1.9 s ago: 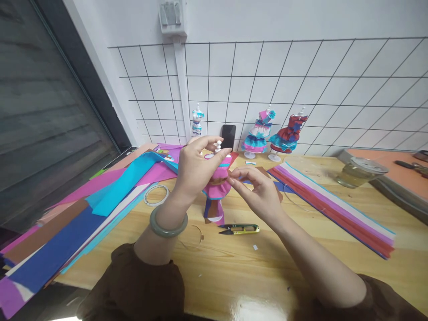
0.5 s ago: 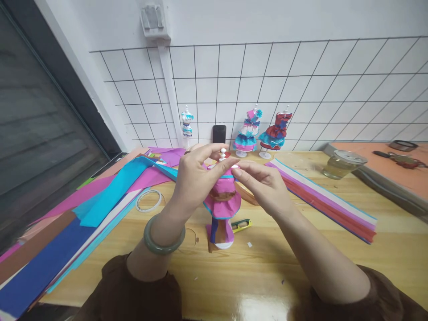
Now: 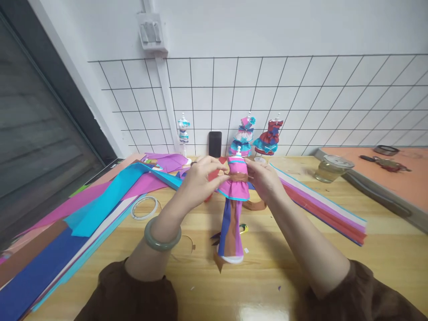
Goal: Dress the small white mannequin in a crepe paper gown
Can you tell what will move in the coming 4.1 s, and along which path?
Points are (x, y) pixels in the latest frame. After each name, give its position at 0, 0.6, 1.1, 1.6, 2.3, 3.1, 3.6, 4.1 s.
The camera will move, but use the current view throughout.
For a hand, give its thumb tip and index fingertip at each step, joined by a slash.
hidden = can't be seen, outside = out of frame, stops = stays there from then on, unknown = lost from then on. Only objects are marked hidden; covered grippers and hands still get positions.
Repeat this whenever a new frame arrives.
small white mannequin in pink crepe gown with brown sash: (235, 196) (234, 203) (235, 201) (262, 167) (272, 160) (274, 157) (270, 160) (257, 169)
pink and brown crepe paper scrap: (219, 263) (232, 290) (231, 285) (229, 216) (229, 200) (226, 192) (192, 189) hidden
left hand: (227, 176)/(230, 172) (235, 186)/(229, 188) (232, 183)/(229, 176) (231, 211)/(235, 187) (222, 191)/(228, 178) (222, 195)/(228, 179) (187, 191)/(188, 192) (193, 170)/(195, 169)
right hand: (244, 160)/(240, 165) (238, 163)/(233, 169) (242, 159)/(236, 165) (289, 142)/(284, 143) (305, 141)/(299, 142) (312, 143)/(305, 140) (308, 141)/(302, 142) (289, 141)/(281, 141)

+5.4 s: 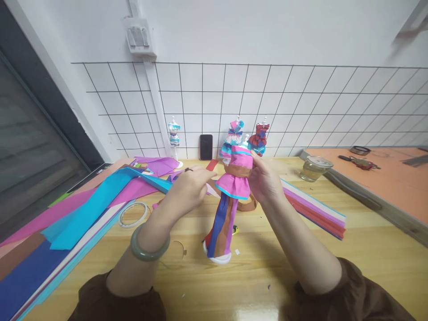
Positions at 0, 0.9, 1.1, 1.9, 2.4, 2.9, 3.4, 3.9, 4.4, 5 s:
small white mannequin in pink crepe gown with brown sash: (232, 192) (222, 199) (222, 197) (222, 196) (223, 200) (226, 206) (226, 211) (224, 211) (222, 195) (218, 192)
left hand: (206, 181)/(219, 178) (228, 192)/(228, 188) (227, 191)/(227, 190) (225, 188)/(222, 192) (226, 185)/(225, 183) (220, 181)/(217, 185) (220, 183)/(214, 189) (222, 184)/(228, 177) (215, 170)/(211, 168) (227, 182)/(221, 163)
right hand: (251, 152)/(246, 159) (238, 161)/(232, 166) (238, 162)/(231, 164) (235, 163)/(229, 165) (238, 161)/(231, 166) (240, 159)/(230, 161) (239, 160)/(226, 163) (237, 161)/(229, 166) (239, 160)/(233, 167) (233, 162)/(226, 160)

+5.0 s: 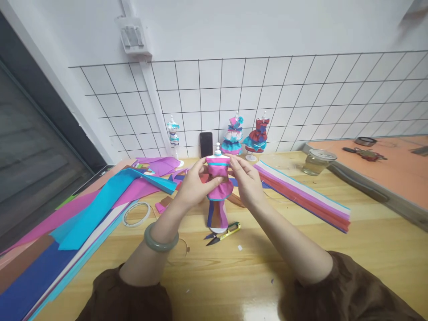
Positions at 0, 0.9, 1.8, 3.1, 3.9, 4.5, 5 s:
left hand: (226, 178)/(220, 161) (212, 182)/(212, 164) (216, 188)/(216, 164) (214, 178)/(219, 171) (211, 176)/(218, 169) (216, 189)/(221, 169) (217, 182)/(219, 173)
right hand: (231, 159)/(224, 157) (218, 171)/(216, 163) (218, 173)/(216, 167) (219, 174)/(221, 173) (220, 174)/(225, 172) (226, 172)/(227, 168) (221, 173)/(223, 168)

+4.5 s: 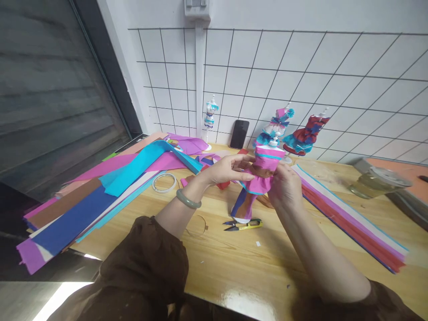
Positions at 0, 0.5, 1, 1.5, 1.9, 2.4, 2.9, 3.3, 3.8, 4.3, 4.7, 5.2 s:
left hand: (254, 180)/(261, 161) (257, 172)/(259, 164) (252, 168)/(259, 164) (252, 164)/(255, 158) (254, 165)/(253, 156) (258, 165)/(256, 159) (258, 162)/(258, 166) (268, 177)/(265, 169) (259, 179)/(262, 170) (257, 178)/(260, 172) (261, 180)/(263, 161) (259, 180)/(261, 160)
right hand: (266, 165)/(269, 161) (261, 164)/(264, 159) (263, 163)/(268, 158) (262, 165)/(267, 159) (261, 165)/(265, 160) (261, 166)/(267, 159) (264, 165)/(269, 159) (267, 165)/(271, 159) (265, 164)/(270, 160) (259, 165)/(258, 160) (257, 168)/(253, 162) (259, 168)/(260, 155)

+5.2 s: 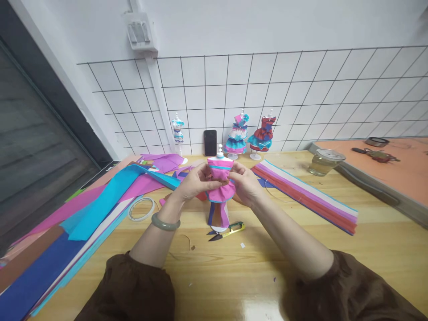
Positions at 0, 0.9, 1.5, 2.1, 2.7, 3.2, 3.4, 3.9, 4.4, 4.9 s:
small white mannequin in pink crepe gown with brown sash: (220, 191) (224, 176) (229, 174) (231, 180) (221, 192) (224, 189) stops
left hand: (224, 186)/(224, 167) (233, 179)/(224, 175) (231, 181)/(232, 177) (233, 179)/(237, 182) (229, 180)/(224, 159) (224, 181)/(228, 170) (223, 180)/(234, 180) (231, 189)/(231, 186) (229, 186)/(230, 190) (228, 181)/(229, 187)
right hand: (223, 174)/(223, 162) (226, 165)/(227, 154) (237, 156)/(230, 160) (236, 159)/(232, 158) (230, 164)/(223, 159) (237, 160)/(229, 153) (234, 162)/(227, 154) (231, 165)/(224, 157) stops

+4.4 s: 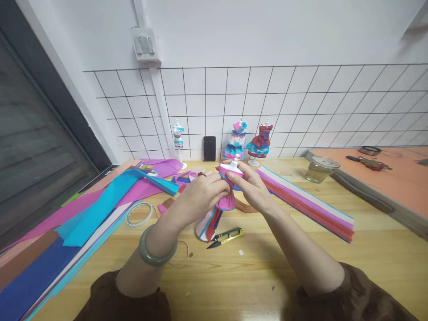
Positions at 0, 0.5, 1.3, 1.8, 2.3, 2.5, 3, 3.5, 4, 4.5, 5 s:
left hand: (228, 192)/(229, 196) (227, 187)/(228, 193) (232, 187)/(224, 166) (229, 187)/(224, 164) (233, 201)/(232, 167) (224, 188)/(223, 165) (221, 189)/(223, 170) (222, 195)/(229, 171) (222, 194)/(229, 170) (221, 195)/(229, 169) (225, 192)/(230, 171)
right hand: (228, 172)/(221, 165) (229, 172)/(222, 163) (231, 169)/(225, 161) (223, 185)/(226, 153) (224, 189)/(222, 160) (224, 187)/(222, 161) (223, 186)/(221, 161) (224, 188)/(220, 164) (224, 187)/(221, 162) (224, 187)/(221, 162) (225, 188)/(220, 166)

